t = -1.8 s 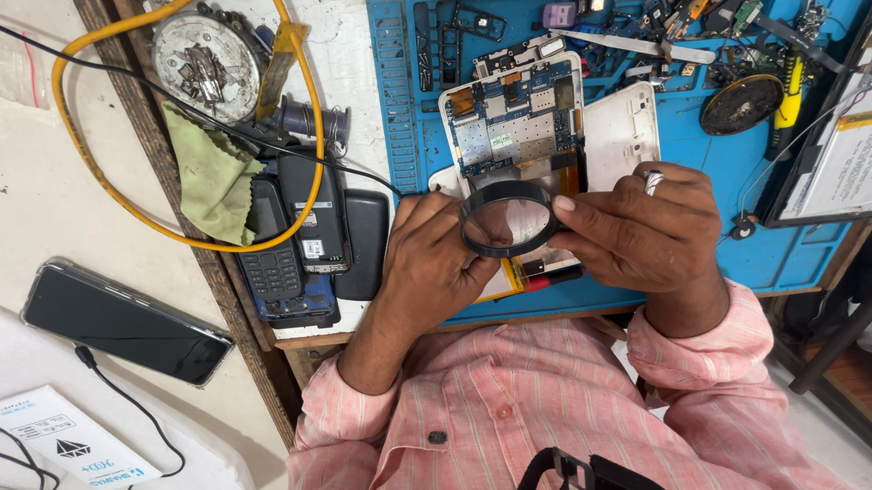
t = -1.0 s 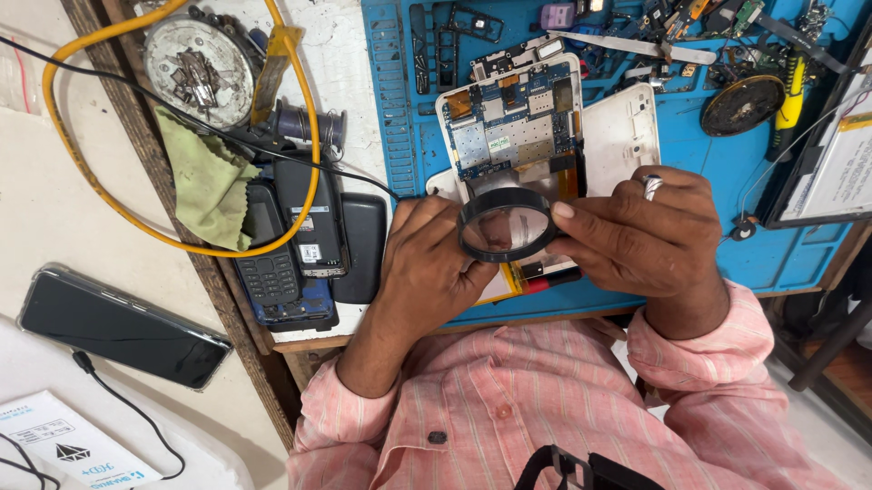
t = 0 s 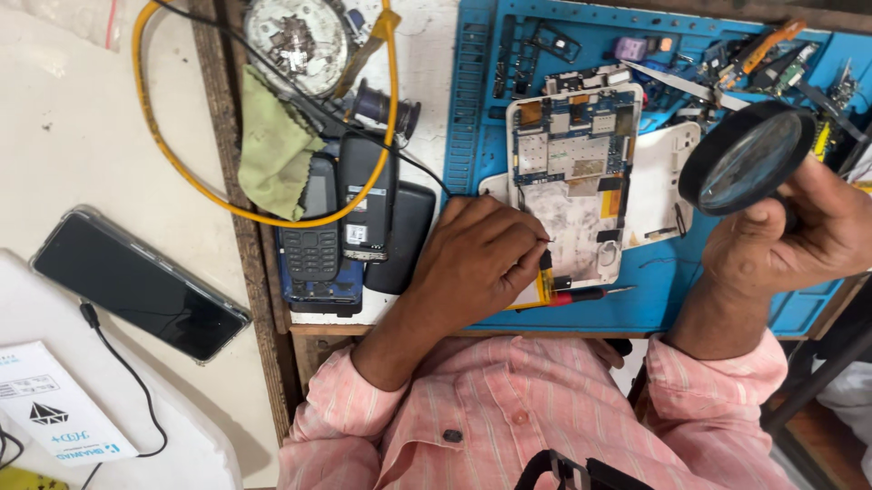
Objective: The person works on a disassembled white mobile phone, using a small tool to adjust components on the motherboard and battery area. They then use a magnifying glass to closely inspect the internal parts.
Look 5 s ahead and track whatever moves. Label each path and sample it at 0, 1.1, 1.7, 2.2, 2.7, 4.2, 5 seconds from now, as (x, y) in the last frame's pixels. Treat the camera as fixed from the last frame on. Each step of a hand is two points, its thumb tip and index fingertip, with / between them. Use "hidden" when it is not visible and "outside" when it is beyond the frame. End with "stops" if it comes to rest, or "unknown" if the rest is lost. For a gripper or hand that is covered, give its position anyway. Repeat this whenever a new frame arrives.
black magnifying glass: (749, 159) (586, 204) (557, 214) (565, 212) (690, 172) (679, 170) (679, 171)
left hand: (544, 249)/(531, 250) (534, 248)/(528, 246) (532, 247)/(538, 238) (531, 247)/(538, 234) (537, 243)/(532, 247) stops
right hand: (756, 213)/(805, 156) (606, 234)/(641, 194) (578, 237)/(608, 198) (581, 237)/(616, 200) (712, 214)/(750, 161) (697, 207)/(742, 160) (697, 210)/(739, 163)

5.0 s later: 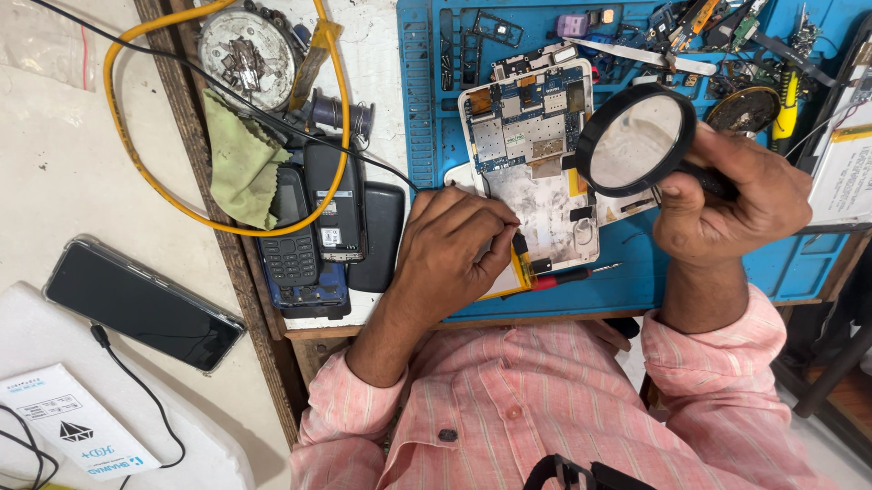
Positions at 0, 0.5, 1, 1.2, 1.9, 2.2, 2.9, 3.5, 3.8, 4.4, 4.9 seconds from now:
black magnifying glass: (642, 140) (639, 141) (642, 140) (642, 139) (632, 144) (570, 179) (528, 206) (531, 211) (528, 211) (516, 215) (609, 164)
left hand: (510, 230)/(500, 235) (509, 229)/(502, 235) (509, 230)/(502, 234) (509, 230)/(502, 234) (510, 229)/(502, 235) (511, 229)/(500, 237) (506, 238)/(494, 236) (510, 237)/(492, 237) (507, 237)/(502, 221) (499, 238)/(512, 213) (507, 229)/(493, 241)
right hand: (662, 177)/(702, 125) (660, 176)/(701, 125) (663, 174)/(703, 126) (663, 173)/(704, 124) (655, 183)/(692, 132) (594, 204)/(630, 166) (555, 226)/(583, 199) (556, 230)/(581, 203) (554, 229)/(579, 203) (548, 226)/(565, 208) (634, 197)/(668, 159)

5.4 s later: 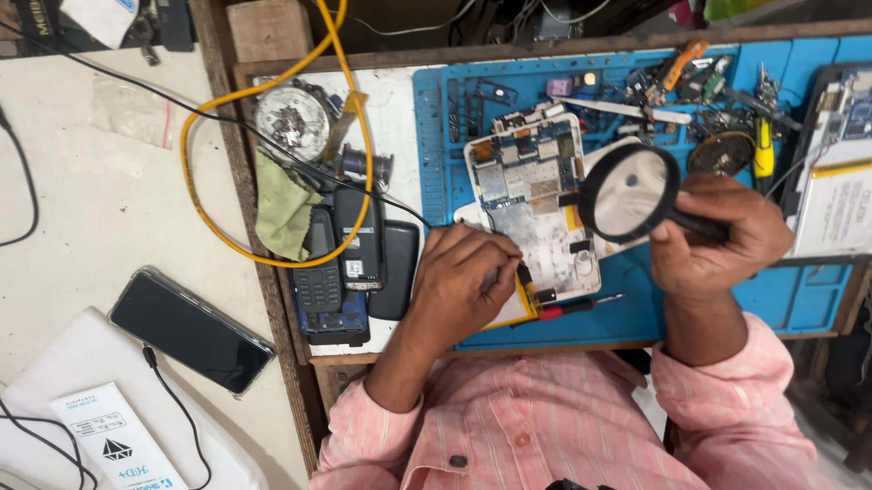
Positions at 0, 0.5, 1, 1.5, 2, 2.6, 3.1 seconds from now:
black magnifying glass: (635, 196) (640, 211) (647, 211) (644, 216) (576, 232) (543, 253) (536, 255)
right hand: (655, 224)/(689, 195) (661, 231)/(690, 204) (664, 234)/(696, 204) (664, 235)/(693, 205) (605, 242)/(628, 218) (578, 259)/(600, 239) (571, 262)/(590, 242)

